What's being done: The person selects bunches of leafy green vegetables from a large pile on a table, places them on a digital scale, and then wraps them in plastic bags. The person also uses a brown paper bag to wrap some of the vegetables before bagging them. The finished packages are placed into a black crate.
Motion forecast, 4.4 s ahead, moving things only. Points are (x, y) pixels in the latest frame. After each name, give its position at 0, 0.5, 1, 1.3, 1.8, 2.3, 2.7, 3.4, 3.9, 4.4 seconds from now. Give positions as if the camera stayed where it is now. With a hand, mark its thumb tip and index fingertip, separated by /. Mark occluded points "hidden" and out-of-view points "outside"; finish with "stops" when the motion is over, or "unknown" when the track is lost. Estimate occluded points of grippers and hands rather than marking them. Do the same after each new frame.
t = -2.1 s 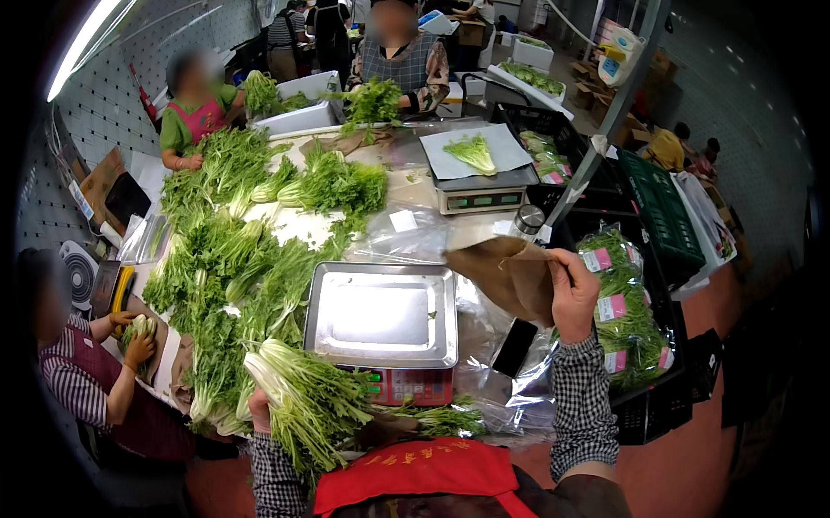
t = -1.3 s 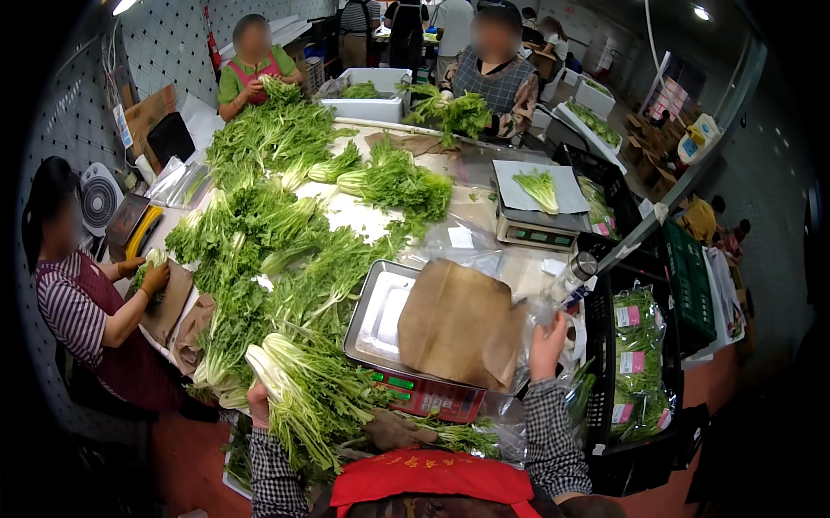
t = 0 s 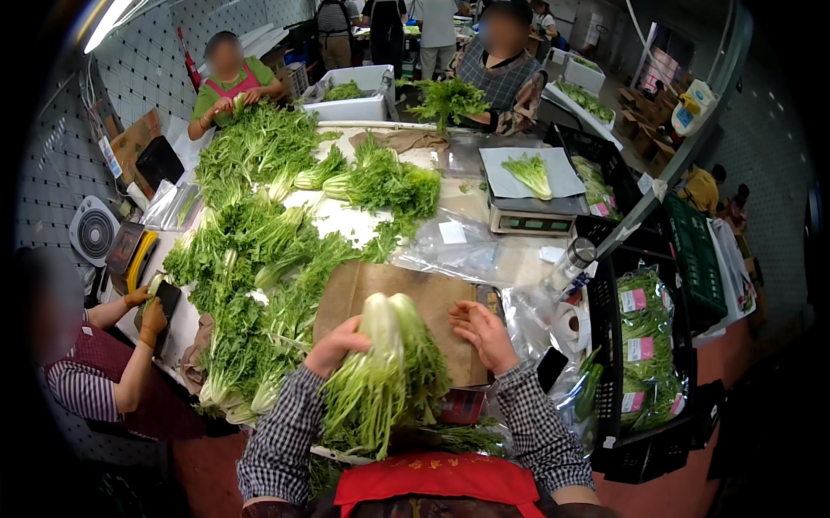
bunch of leafy greens: (385, 365) (416, 323) (415, 326) (419, 320) (436, 337) (422, 347) (410, 341) (435, 338) (454, 335) (465, 346)
brown wrapping sheet: (418, 317) (418, 317) (401, 323) (419, 328) (443, 328) (426, 323) (408, 327) (413, 329) (455, 328) (472, 345)
left hand: (371, 342)/(394, 321) (423, 294)/(408, 284) (338, 288)/(317, 276) (399, 291)/(395, 290) (423, 309)/(423, 302) (427, 305)/(425, 299) (423, 295)/(417, 295) (419, 298)/(424, 294) (428, 261)/(421, 261) (456, 256)/(451, 252)
right hand: (467, 313)/(455, 307) (436, 325)/(443, 306) (437, 326)/(446, 308) (438, 326)/(446, 306) (496, 322)/(511, 305) (432, 316)/(436, 296) (413, 343)/(410, 324) (420, 327)/(427, 322) (466, 342)/(470, 325) (474, 369)/(480, 351)

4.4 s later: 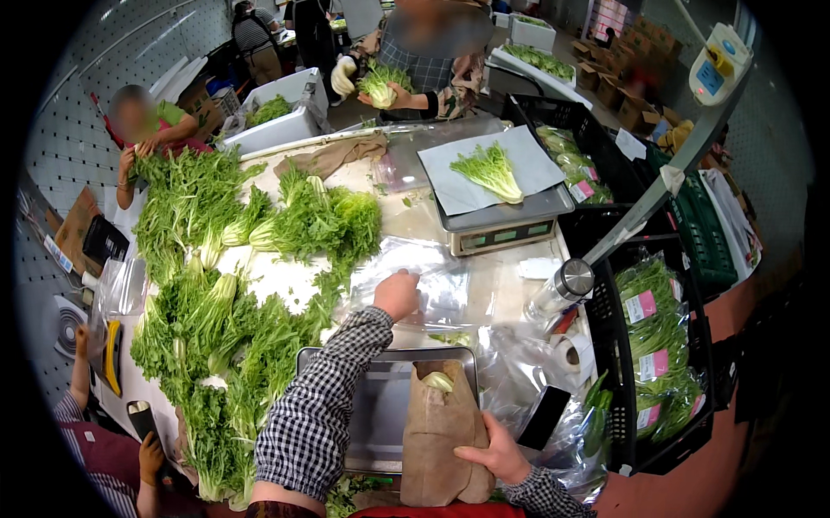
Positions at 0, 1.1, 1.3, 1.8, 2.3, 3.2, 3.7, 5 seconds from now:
bunch of leafy greens: (442, 421) (442, 417) (441, 417) (440, 430) hidden hidden hidden (452, 464)
brown wrapping sheet: (444, 438) (444, 435) (443, 435) (438, 442) (458, 443) (479, 447) (478, 447) (461, 470)
clear plastic bag: (418, 282) (416, 285) (420, 287) (414, 266) (412, 245) (349, 337) (371, 335) (380, 380)
left hand: (418, 293)/(412, 288) (395, 299)/(384, 287) (392, 294)/(387, 292) (368, 258)/(369, 259) (348, 262)/(352, 257) (282, 314)/(281, 301) (376, 381)/(378, 375) (403, 399)/(397, 398)
right hand: (455, 451)/(462, 418) (453, 450)/(461, 418) (454, 450)/(461, 418) (457, 451)/(462, 423) (480, 453)/(484, 424) (502, 456)/(508, 425) (503, 454)/(507, 424) (474, 487)/(486, 436)

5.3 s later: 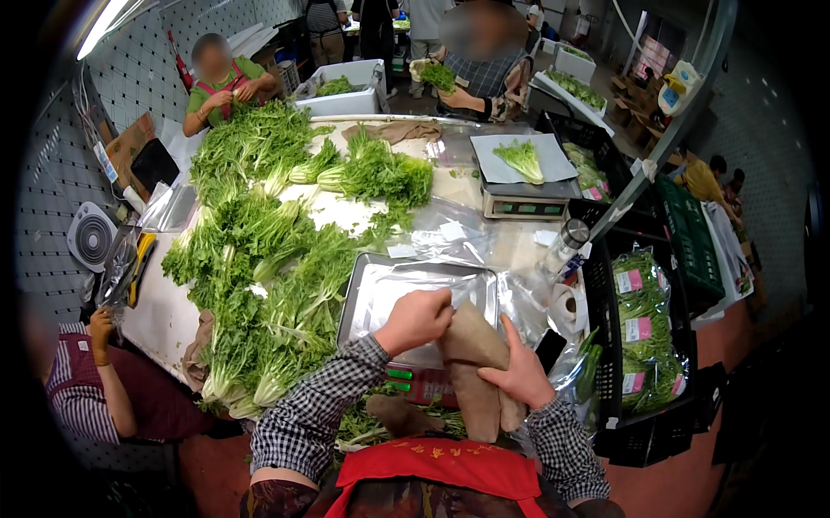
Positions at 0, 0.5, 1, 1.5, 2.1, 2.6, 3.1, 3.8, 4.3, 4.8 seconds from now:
brown wrapping sheet: (480, 369) (479, 363) (473, 350) (466, 352) (461, 368) (456, 361) (435, 366) (437, 389) (439, 387) (452, 347)
clear plastic bag: (425, 282) (451, 294) (466, 301) (451, 329) (436, 316) (448, 315) (435, 331) (434, 367) (438, 378) (436, 357)
left hand: (448, 305)/(442, 305) (465, 323)/(457, 321) (438, 360)/(436, 331) (431, 406)/(438, 397) (459, 362)/(463, 354) (410, 341)/(399, 325) (417, 378)/(405, 357) (393, 424)/(390, 427) (383, 420)/(383, 427) (353, 296)/(350, 313)
right hand: (484, 371)/(510, 316) (476, 359)/(512, 299) (489, 342)/(497, 319) (482, 343)/(485, 321) (461, 358)/(487, 304) (465, 350)/(476, 336) (448, 357)/(463, 350) (476, 420)/(481, 413) (486, 420)/(488, 422) (521, 337)/(521, 358)

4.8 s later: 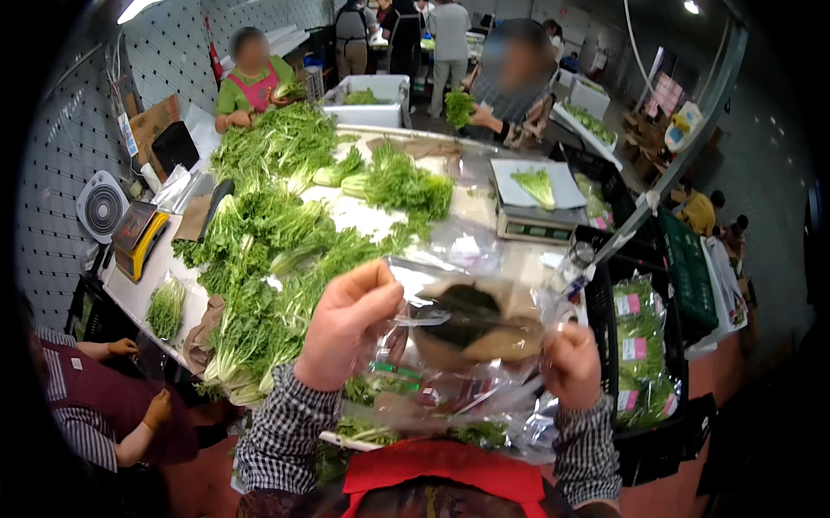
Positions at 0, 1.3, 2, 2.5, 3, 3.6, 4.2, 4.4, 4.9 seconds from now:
bunch of leafy greens: (464, 317) (450, 330) (469, 338) (467, 353) (430, 356) (404, 343) (414, 361) (384, 361) (424, 365)
brown wrapping sheet: (480, 334) (447, 350) (472, 352) (479, 375) (510, 364) (552, 355) (553, 368) stops
clear plastic bag: (464, 343) (451, 348) (479, 347) (485, 373) (482, 371) (420, 352) (429, 361) (408, 361) (438, 355)
left hand: (399, 279)/(394, 295) (430, 298)/(413, 298) (435, 311)/(429, 326) (406, 363)/(437, 368) (397, 349)/(419, 338) (357, 351)/(350, 335) (355, 390)/(354, 367) (328, 398)/(330, 373) (388, 410)/(383, 393)
right hand: (537, 332)/(535, 352) (483, 393)/(481, 399) (512, 372)/(516, 374) (549, 353)/(551, 363) (609, 334)/(596, 337) (604, 367)/(599, 365) (463, 403)/(459, 372) (475, 384)/(469, 351) (500, 309)/(482, 307)

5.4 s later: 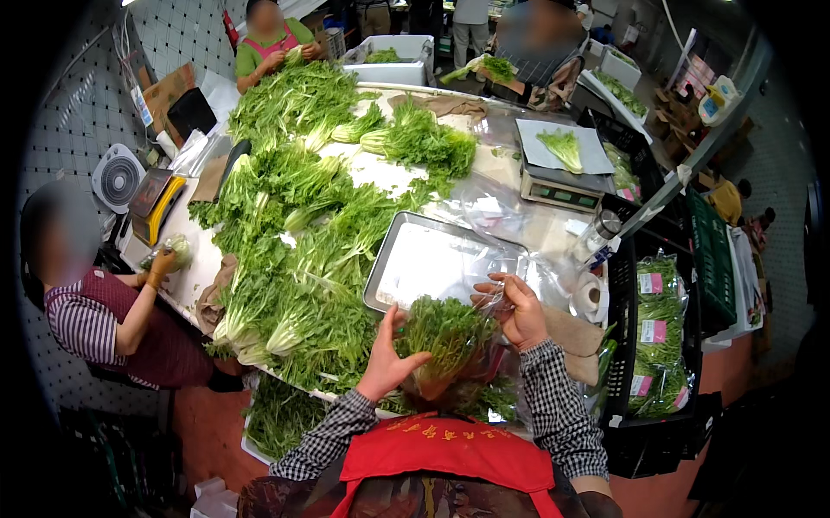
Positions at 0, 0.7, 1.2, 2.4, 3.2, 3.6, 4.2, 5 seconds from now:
clear plastic bag: (451, 330) (457, 327) (459, 310) (452, 321) (455, 305) (455, 300) (432, 313) (444, 316)
left hand: (425, 355)/(392, 310) (414, 340)/(404, 306) (406, 274)/(409, 278) (400, 273)/(403, 279) (407, 258)/(409, 253) (399, 240)/(410, 241) (408, 242)/(414, 220) (390, 245)/(397, 225)
right hand: (509, 279)/(492, 278) (520, 282)/(500, 283) (557, 279)/(548, 276) (515, 341)/(515, 329) (528, 279)/(529, 273) (553, 266)/(558, 263) (413, 236)/(415, 225) (671, 335)/(664, 335)

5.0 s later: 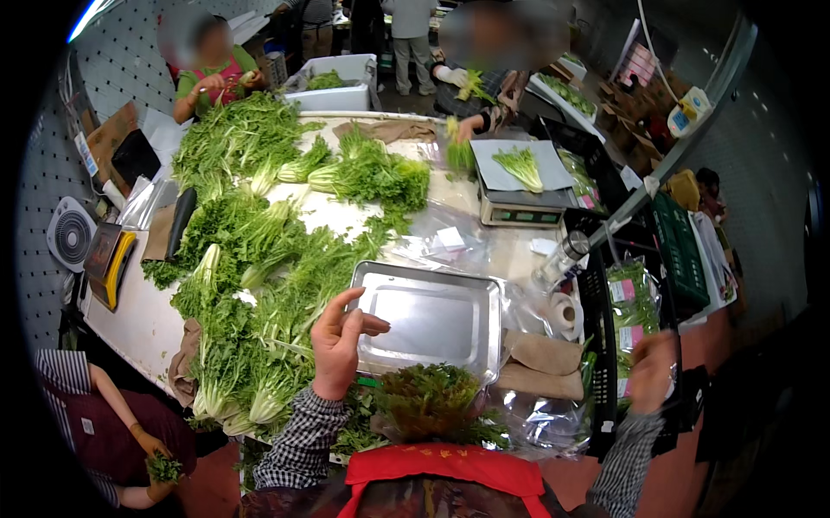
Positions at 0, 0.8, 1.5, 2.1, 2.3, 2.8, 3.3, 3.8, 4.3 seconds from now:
bunch of leafy greens: (429, 401) (425, 399) (426, 405) (427, 403) (430, 406) (432, 405) (434, 400) (429, 397) (459, 369)
clear plastic bag: (429, 378) (425, 394) (428, 403) (428, 406) (433, 408) (429, 405) (434, 400) (429, 397) (462, 371)
left hand: (362, 313)/(365, 289) (371, 377)/(369, 375) (364, 373)/(369, 371) (356, 375)/(372, 379) (360, 375)/(374, 378) (361, 384)/(369, 383) (408, 431)/(392, 429) (397, 420)/(389, 399) (391, 384)/(397, 368)
right hand: (652, 351)/(645, 353) (494, 377)/(495, 374) (505, 378)/(497, 375) (507, 377)/(499, 378) (507, 380)/(500, 380) (430, 440)/(414, 425) (468, 431)/(479, 423) (460, 417)/(458, 410) (477, 395)/(480, 397)

